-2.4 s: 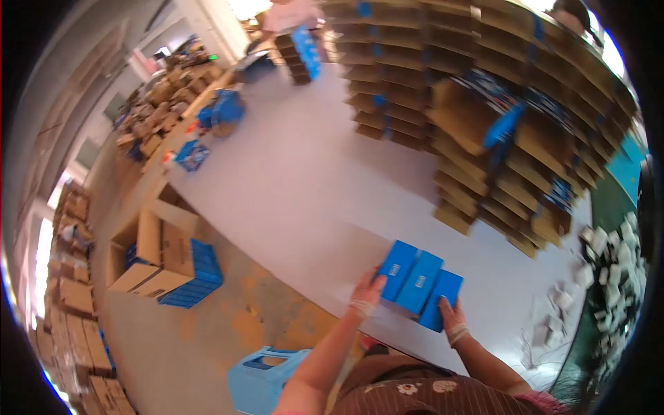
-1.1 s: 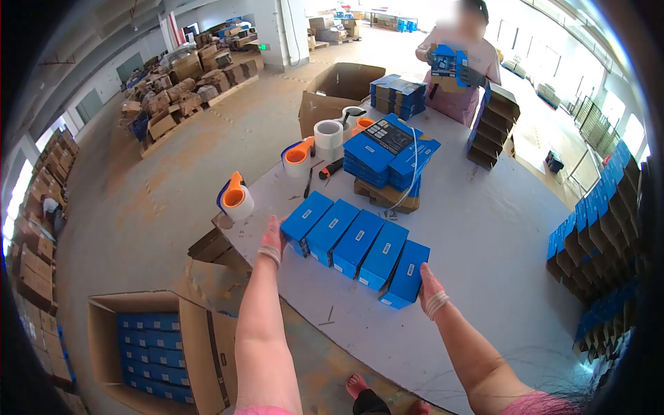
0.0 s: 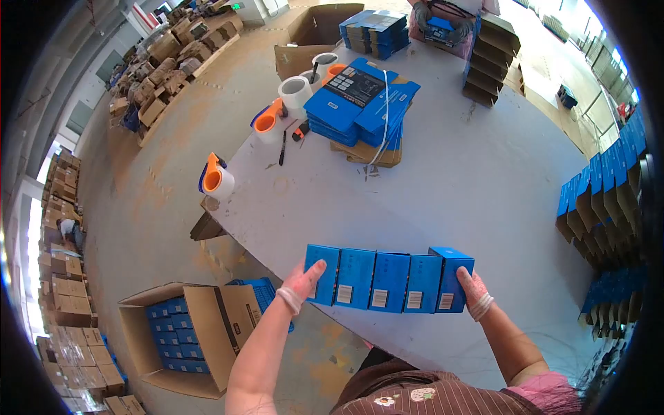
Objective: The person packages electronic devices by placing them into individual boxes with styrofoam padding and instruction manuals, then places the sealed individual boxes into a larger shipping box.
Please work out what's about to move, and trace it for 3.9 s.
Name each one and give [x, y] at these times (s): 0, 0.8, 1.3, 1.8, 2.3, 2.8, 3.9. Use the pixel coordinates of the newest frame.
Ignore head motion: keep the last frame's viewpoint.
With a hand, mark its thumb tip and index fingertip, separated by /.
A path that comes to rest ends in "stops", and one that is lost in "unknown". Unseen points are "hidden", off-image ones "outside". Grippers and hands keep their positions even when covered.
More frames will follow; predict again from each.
row of blue boxes: [389, 280] [296, 281] [152, 357] [190, 342] [210, 337] stops
left hand: [322, 260]/[322, 256] [242, 359]/[208, 323] [167, 396]/[170, 390] [186, 374]/[206, 379] [222, 367]/[235, 371] [226, 373]/[230, 384] [218, 368]/[231, 374]
right hand: [459, 269]/[452, 261] [406, 273]/[398, 248] [127, 322]/[133, 307] [172, 309]/[188, 299] [187, 311]/[195, 298] [190, 314]/[192, 300] [186, 312]/[196, 295]

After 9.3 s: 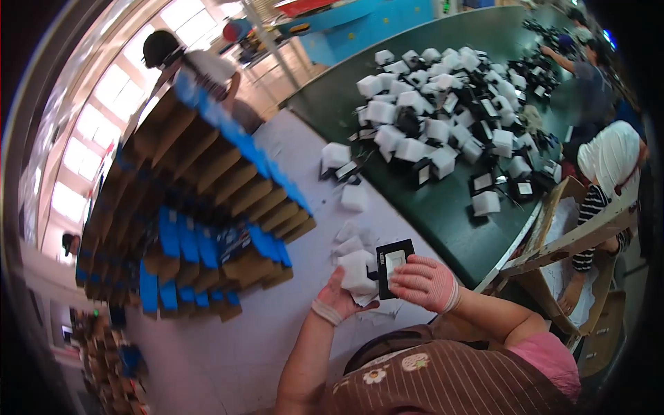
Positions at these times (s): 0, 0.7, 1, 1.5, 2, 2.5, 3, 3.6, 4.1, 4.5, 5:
blue product box: [249, 249] [249, 249] [237, 244] [291, 284] [334, 340] [336, 343] [333, 348] [311, 327] [284, 336] [302, 327] [312, 326]
black floodlight with foam cap: [380, 272] [341, 323] [358, 299] [366, 276] [312, 322] [314, 329] [306, 340] [300, 336] [272, 345] [296, 333] [306, 332]
white manual packet: [363, 298] hidden hidden hidden hidden hidden hidden hidden [276, 342] hidden hidden
left hand: [338, 267]/[365, 265] [321, 328]/[316, 303] [254, 255]/[248, 241] [263, 270]/[261, 270] [300, 333]/[297, 328] [305, 337]/[310, 326] [297, 342]/[301, 331] [301, 342]/[287, 339] [292, 347]/[286, 343] [313, 339]/[306, 329] [287, 346]/[285, 338]
right hand: [410, 290]/[398, 284] [355, 328]/[351, 313] [370, 308]/[360, 292] [370, 288]/[365, 273] [322, 325]/[320, 305] [327, 336]/[321, 315] [307, 347]/[295, 326] [309, 328]/[308, 323] [276, 340]/[274, 336] [298, 321]/[300, 318] [317, 311]/[314, 301]

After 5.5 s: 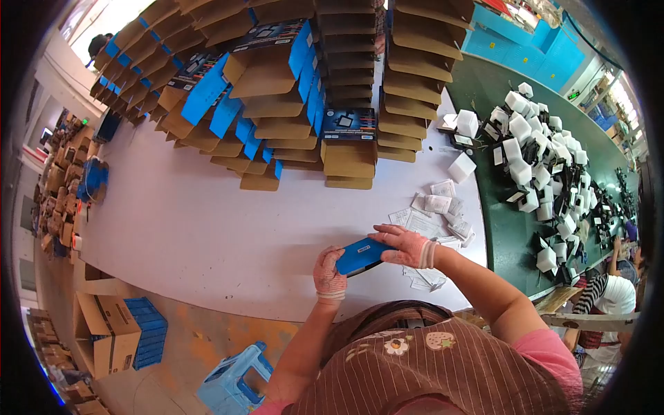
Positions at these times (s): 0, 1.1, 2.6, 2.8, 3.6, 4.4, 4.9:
blue product box: [360, 256] [313, 245] [283, 252] stops
blue product box: [349, 131] [349, 131] [349, 131] [349, 131] [349, 131] [352, 135] [383, 275]
black floodlight with foam cap: hidden hidden hidden hidden [419, 271] [465, 251] [425, 225]
white manual packet: hidden [433, 201] [387, 266] [399, 250] hidden [395, 163] [369, 222]
left hand: [341, 258]/[340, 251] [316, 267]/[300, 242] [386, 267]/[388, 260] [400, 253]/[400, 245] [405, 255]/[406, 237] [386, 161]/[384, 159] [368, 238]/[364, 230]
right hand: [382, 259]/[373, 236] [423, 221]/[426, 196] [505, 212]/[519, 209] [513, 223]/[527, 213] [446, 292]/[439, 254] [469, 265]/[463, 244] [436, 246]/[440, 208]

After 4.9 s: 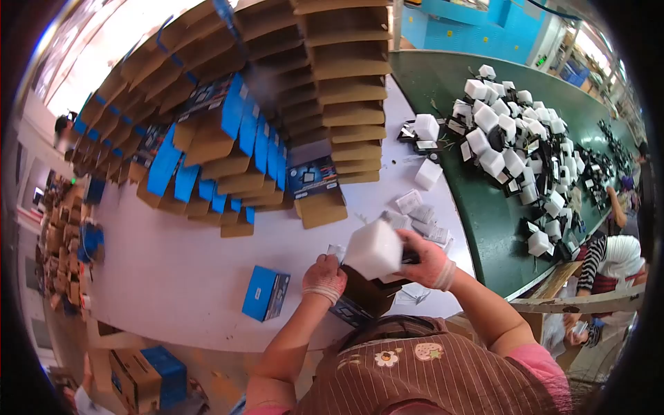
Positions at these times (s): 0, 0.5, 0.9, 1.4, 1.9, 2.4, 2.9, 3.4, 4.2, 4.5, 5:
blue product box: [361, 299] [348, 312] [346, 314] [330, 297] [323, 290] [327, 282] [329, 288] [328, 293] [331, 289] [330, 294] [351, 290]
black floodlight with foam cap: [380, 253] [347, 279] [346, 289] [321, 307] [315, 301] [321, 296] [327, 292] [327, 297] [328, 296] [332, 298] hidden
white manual packet: [335, 253] [319, 270] [316, 276] [287, 289] [284, 289] [291, 283] [293, 282] [280, 295] [338, 287] hidden hidden
left hand: [337, 269]/[332, 262] [323, 288]/[324, 279] [323, 302]/[329, 278] [310, 314]/[301, 290] [310, 309]/[299, 287] [320, 301]/[308, 282] [319, 303]/[300, 287] [317, 311]/[295, 296] [356, 312]/[347, 292] [347, 322]/[334, 304] [329, 303]/[324, 294]
right hand: [394, 272]/[394, 233] [362, 286]/[357, 257] [360, 298]/[351, 272] [340, 311]/[327, 292] [328, 312]/[326, 290] [321, 315]/[313, 290] [351, 290]/[346, 283] [344, 293]/[336, 285] [348, 283]/[351, 281] [353, 278]/[348, 276] [360, 277]/[358, 261]

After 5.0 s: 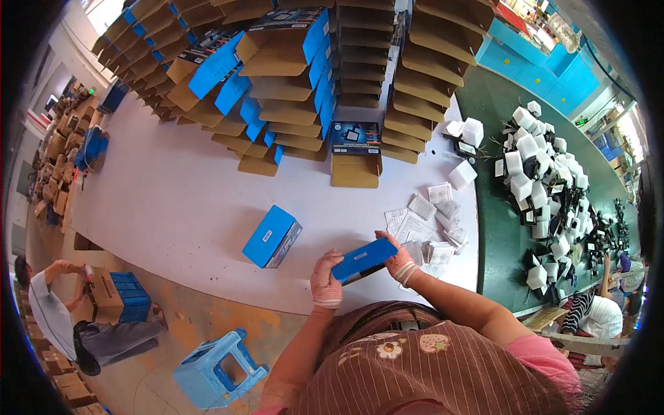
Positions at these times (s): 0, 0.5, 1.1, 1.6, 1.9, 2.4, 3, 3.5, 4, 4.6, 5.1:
blue product box: [364, 260] [359, 266] [360, 261] [302, 244] [298, 247] stops
black sensor floodlight: hidden hidden [469, 150] [469, 150] [469, 150] [468, 151] [471, 188] [393, 223] [390, 221] [368, 253] [368, 268]
white foam cap: [462, 174] [462, 174] [462, 174] [462, 174] [462, 174] [462, 174] [462, 174] [454, 167] [437, 203] [426, 242] [415, 250]
white manual packet: hidden hidden [432, 205] [427, 202] [417, 225] [406, 246] [446, 193] hidden hidden hidden hidden
left hand: [342, 266]/[340, 256] [352, 278]/[350, 258] [359, 282]/[355, 252] [321, 264]/[306, 240] [391, 230]/[392, 221] [382, 248]/[385, 238] [430, 196]/[426, 192] [390, 220]/[385, 211] [389, 220]/[380, 209] [368, 245]/[364, 238] [368, 268]/[367, 261]
right hand: [375, 250]/[376, 233] [379, 275]/[367, 251] [380, 279]/[369, 250] [422, 216]/[429, 207] [409, 243]/[409, 233] [467, 157]/[468, 163] [478, 212]/[472, 201] [451, 176]/[464, 168] [450, 205]/[447, 197] [434, 250]/[420, 231] [433, 273]/[434, 213]

